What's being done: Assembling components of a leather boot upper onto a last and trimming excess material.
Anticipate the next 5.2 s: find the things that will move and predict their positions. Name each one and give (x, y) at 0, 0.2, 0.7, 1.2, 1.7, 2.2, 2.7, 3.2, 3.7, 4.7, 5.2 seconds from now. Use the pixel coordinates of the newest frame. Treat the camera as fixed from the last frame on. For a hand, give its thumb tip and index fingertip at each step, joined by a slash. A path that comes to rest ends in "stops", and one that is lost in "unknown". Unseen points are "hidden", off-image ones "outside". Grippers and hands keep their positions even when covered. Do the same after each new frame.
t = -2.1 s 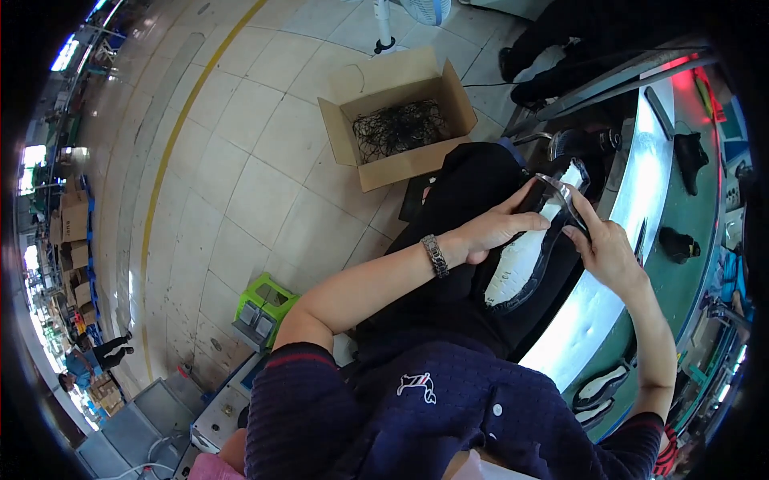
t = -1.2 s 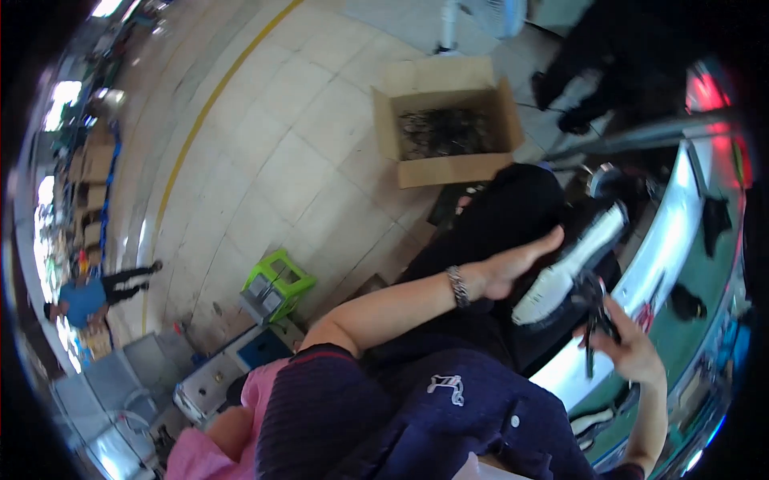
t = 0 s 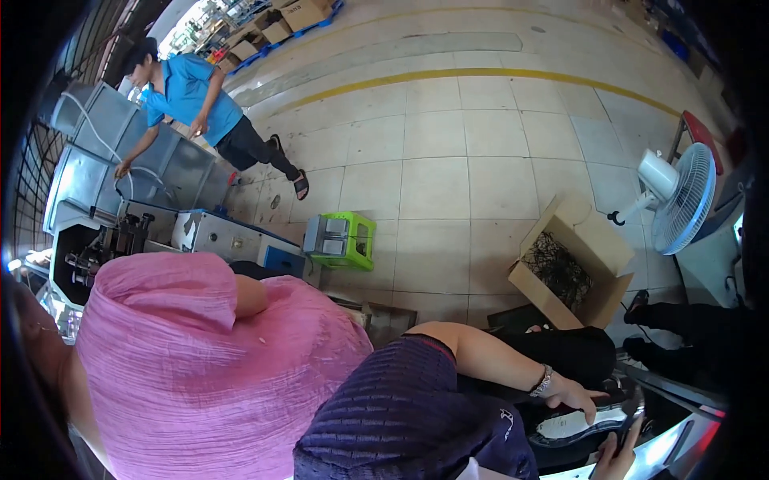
black boot on last with white insole: (591, 420) (590, 419) (591, 423) (588, 419) (582, 410) (582, 417) (584, 419) (586, 412) (585, 404) (572, 405) (574, 404)
lasting pliers with dark green handles: (627, 420) (610, 422) (603, 420) (574, 436) (616, 420) (578, 428) (574, 426) (622, 464) (612, 418) (623, 415) (627, 413)
left hand: (587, 425)/(608, 398) (581, 427)/(607, 396) (577, 430)/(605, 398) (589, 406)/(597, 404) (570, 415)/(586, 391) (567, 406)/(579, 396) (545, 435)/(579, 396) (537, 437)/(573, 395) (540, 431)/(564, 405) (547, 424)/(570, 397) (545, 423)/(565, 400)
right hand: (611, 437)/(635, 411) (598, 437)/(622, 410) (592, 438)/(618, 411) (570, 463)/(577, 429) (591, 441)/(624, 408) (562, 446)/(593, 413) (559, 442)/(596, 409) (614, 463)/(608, 453) (636, 419)/(613, 410) (645, 411)/(621, 403) (649, 406)/(625, 403)

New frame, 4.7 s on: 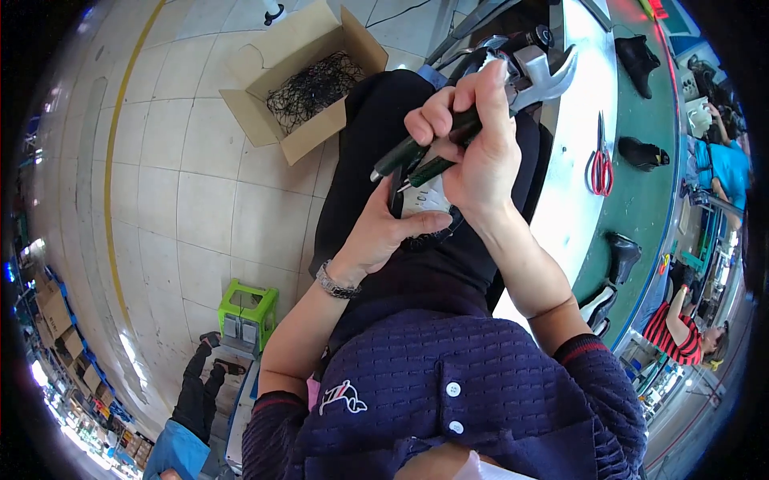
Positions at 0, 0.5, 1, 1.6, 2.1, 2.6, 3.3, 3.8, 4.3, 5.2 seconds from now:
black boot on last with white insole: (439, 168) (440, 162) (439, 159) (440, 156) (452, 134) (447, 142) (437, 138) (445, 127) (458, 131) (461, 140)
lasting pliers with dark green handles: (487, 110) (486, 103) (495, 119) (471, 88) (433, 63) (382, 69) (436, 109) (440, 155) (468, 161) (446, 164)
left hand: (448, 223)/(428, 162) (447, 222)/(431, 169) (448, 215)/(424, 148) (448, 216)/(425, 145) (442, 209)/(423, 154) (445, 209)/(425, 144) (403, 160)/(407, 134) (391, 158)/(397, 136) (431, 155)/(421, 111) (436, 183)/(432, 126)
right hand: (505, 65)/(461, 105) (497, 55)/(463, 100) (520, 70)/(482, 101) (430, 59)/(422, 94) (410, 21)/(406, 59) (351, 26)/(366, 75) (442, 154)/(430, 112) (466, 188)/(459, 155) (484, 194)/(482, 157) (490, 185)/(430, 137)

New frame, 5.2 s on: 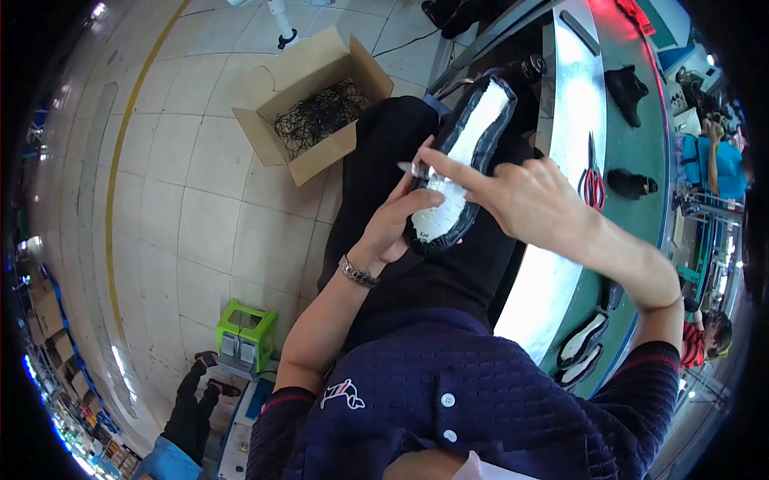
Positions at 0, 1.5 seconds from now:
lasting pliers with dark green handles: (451, 182) (431, 236)
left hand: (441, 200)/(434, 151) (441, 267)/(429, 189)
right hand: (489, 201)/(437, 158) (475, 246)/(411, 204)

